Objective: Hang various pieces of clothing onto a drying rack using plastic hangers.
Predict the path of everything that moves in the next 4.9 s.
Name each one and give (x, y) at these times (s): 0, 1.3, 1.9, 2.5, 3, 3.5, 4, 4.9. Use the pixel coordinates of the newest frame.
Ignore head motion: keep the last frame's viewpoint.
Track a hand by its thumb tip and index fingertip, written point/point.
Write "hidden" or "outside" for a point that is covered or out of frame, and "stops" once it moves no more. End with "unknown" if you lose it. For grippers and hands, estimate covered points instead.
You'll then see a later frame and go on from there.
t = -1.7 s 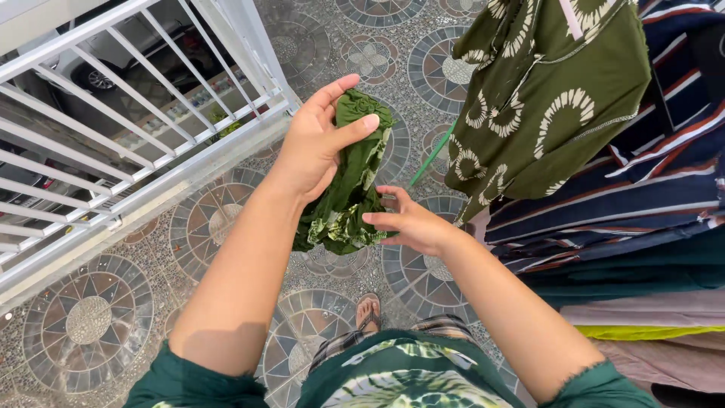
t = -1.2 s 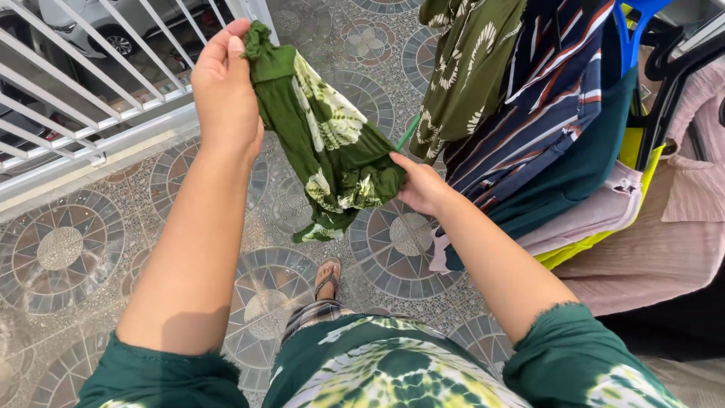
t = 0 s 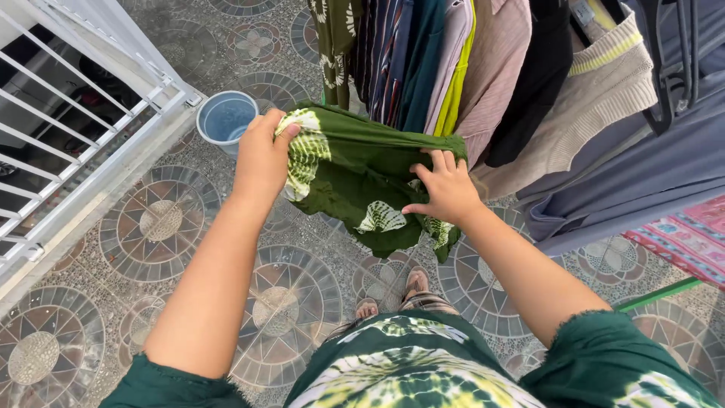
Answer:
green tie-dye shirt: (368, 176) (448, 209) (476, 216) (455, 218) (455, 223) (475, 139) (426, 167) (512, 238)
left hand: (296, 125)/(286, 122) (270, 192)/(265, 183) (405, 178)/(398, 166) (366, 218)/(351, 203) (344, 225)/(336, 203) (290, 192)/(261, 194) (235, 193)/(245, 151) (396, 171)/(412, 172)
right hand: (403, 209)/(414, 166) (561, 157)/(566, 141) (585, 159)/(585, 141) (556, 161)/(562, 156) (564, 176)/(571, 167) (655, 112)/(711, 71) (565, 106)/(552, 78) (688, 100)/(702, 106)

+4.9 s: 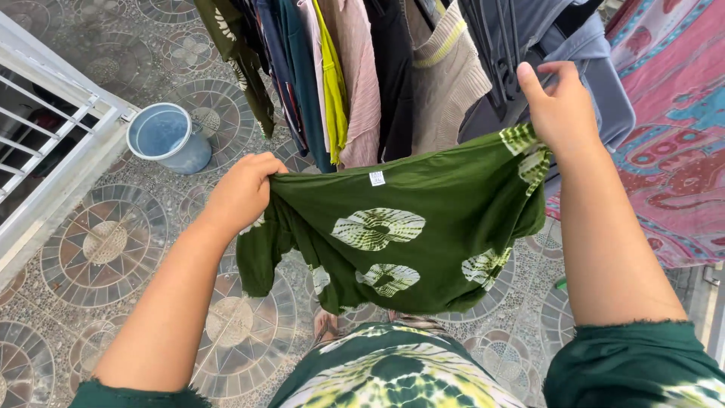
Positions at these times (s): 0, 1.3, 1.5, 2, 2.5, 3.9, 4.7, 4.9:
green tie-dye shirt: (391, 227) (402, 175) (414, 168) (398, 214) (392, 244) (351, 208) (348, 207) (344, 204)
wide black plastic hanger: (487, 51) outside outside (543, 38) (530, 79) (343, 201) (350, 162) (373, 188)
left hand: (265, 179)/(283, 177) (314, 151)/(318, 162) (321, 140)/(323, 139) (324, 190)/(301, 207) (287, 209)/(313, 206) (308, 155)/(319, 121) (313, 163)/(333, 147) (313, 152)/(333, 148)
right hand: (522, 72)/(545, 74) (510, 23)/(510, 17) (535, 14)/(540, 14) (549, 149)/(556, 146) (519, 165)/(528, 162) (395, 231)/(385, 210) (377, 214)/(371, 208) (396, 223)/(395, 215)

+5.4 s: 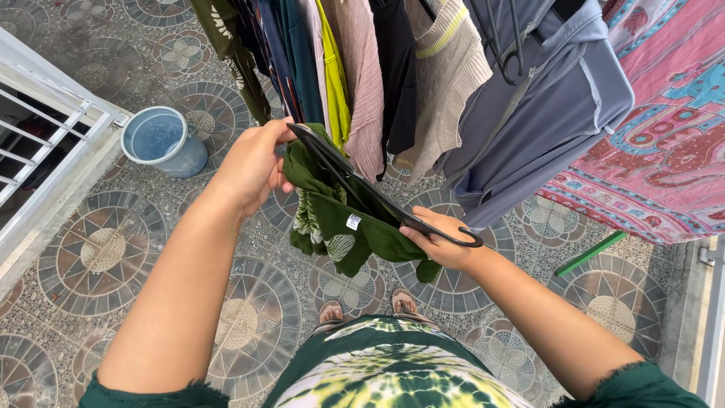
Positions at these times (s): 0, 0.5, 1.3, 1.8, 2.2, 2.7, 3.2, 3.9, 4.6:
green tie-dye shirt: (346, 215) (360, 222) (393, 217) (356, 201) (395, 186) (390, 183) (393, 193) (399, 200) (447, 211)
wide black plastic hanger: (374, 193) (377, 207) (371, 139) (395, 145) (442, 105) (460, 105) (475, 122) (452, 138) (530, 150)
left hand: (285, 119)/(310, 140) (291, 166)/(298, 152) (305, 163)/(296, 171) (322, 148)/(319, 147) (289, 159)/(270, 144) (274, 149)/(248, 126) (230, 167)/(226, 159) (306, 144)/(300, 121) (410, 147)/(412, 137)
right hand: (403, 231)/(409, 231) (411, 224)/(418, 219) (469, 182)/(482, 167) (431, 172)/(429, 156) (483, 129)/(477, 129) (501, 130)/(501, 123) (515, 141)/(511, 137) (490, 165)/(486, 161) (567, 185)/(563, 193)

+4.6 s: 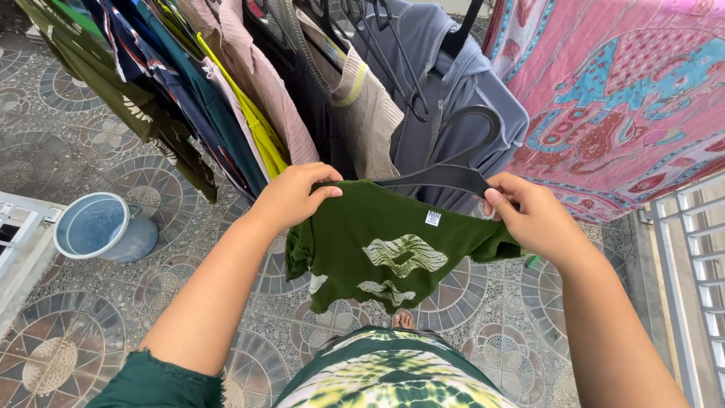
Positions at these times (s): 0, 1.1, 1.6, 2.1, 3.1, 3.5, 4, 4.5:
green tie-dye shirt: (391, 244) (459, 152) (497, 156) stops
wide black plastic hanger: (444, 176) (440, 31) (415, 26) (415, 26) (415, 26) hidden hidden hidden
thin black hanger with heart cutout: (391, 62) (391, 62) (391, 62) (387, 27) outside outside outside outside
thin black hanger with heart cutout: (404, 57) (404, 57) (404, 57) (399, 33) outside outside outside outside
left hand: (341, 194)/(341, 184) (380, 107)/(368, 69) (369, 106)/(365, 76) (370, 109)/(370, 75) (712, 159)/outside outside outside outside
right hand: (486, 196)/(486, 203) (464, 63)/(461, 46) (384, 85)/(401, 46) (399, 80)/(403, 67) outside outside outside outside

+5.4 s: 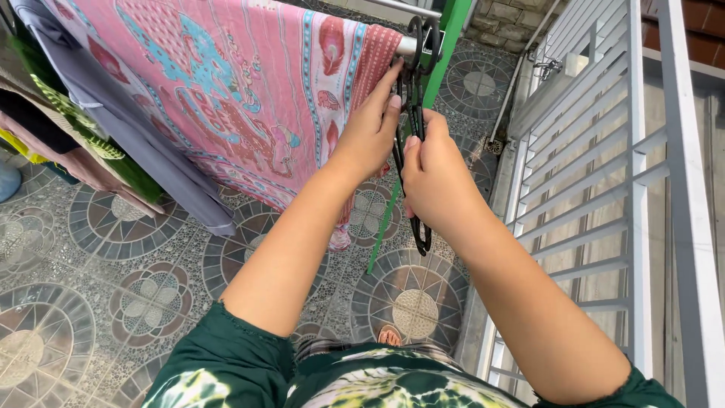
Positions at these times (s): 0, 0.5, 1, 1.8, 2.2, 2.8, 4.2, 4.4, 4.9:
thin black hanger with heart cutout: (412, 119) (365, 106) (349, 96) (144, 223) (144, 223) (144, 223) (144, 223) (272, 207) (283, 210)
thin black hanger with heart cutout: (419, 119) (428, 110) (432, 108) (395, 117) stops
left hand: (399, 98)/(399, 59) (281, 114)/(290, 90) (318, 138)/(326, 102) (203, 123)/(161, 68) (237, 129)/(213, 78) (221, 165)/(201, 116) (182, 239)/(172, 219) (199, 241)/(192, 223) (201, 239)/(194, 220)
right hand: (405, 139)/(408, 119) (429, 146)/(454, 127) (433, 132)/(445, 125) (372, 128)/(404, 95) (366, 130)/(393, 102) (305, 165)/(315, 132) (234, 230)/(239, 217) (254, 234)/(261, 227) (261, 229)/(267, 228)

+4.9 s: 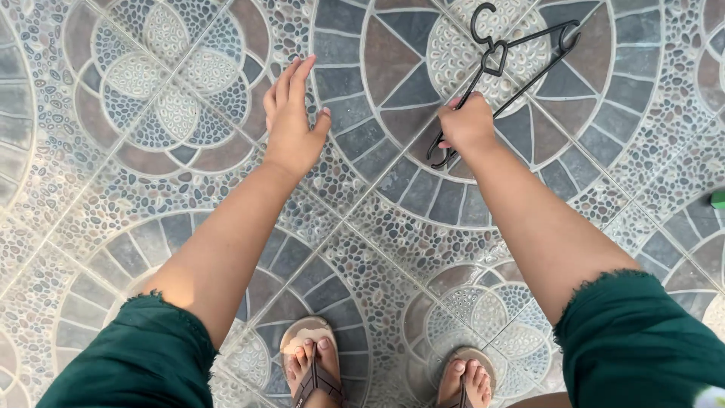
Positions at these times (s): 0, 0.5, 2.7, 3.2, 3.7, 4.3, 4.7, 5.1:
left hand: (325, 120)/(313, 61) (293, 157)/(249, 73) unknown
right hand: (442, 110)/(452, 109) (510, 118)/(496, 117) unknown

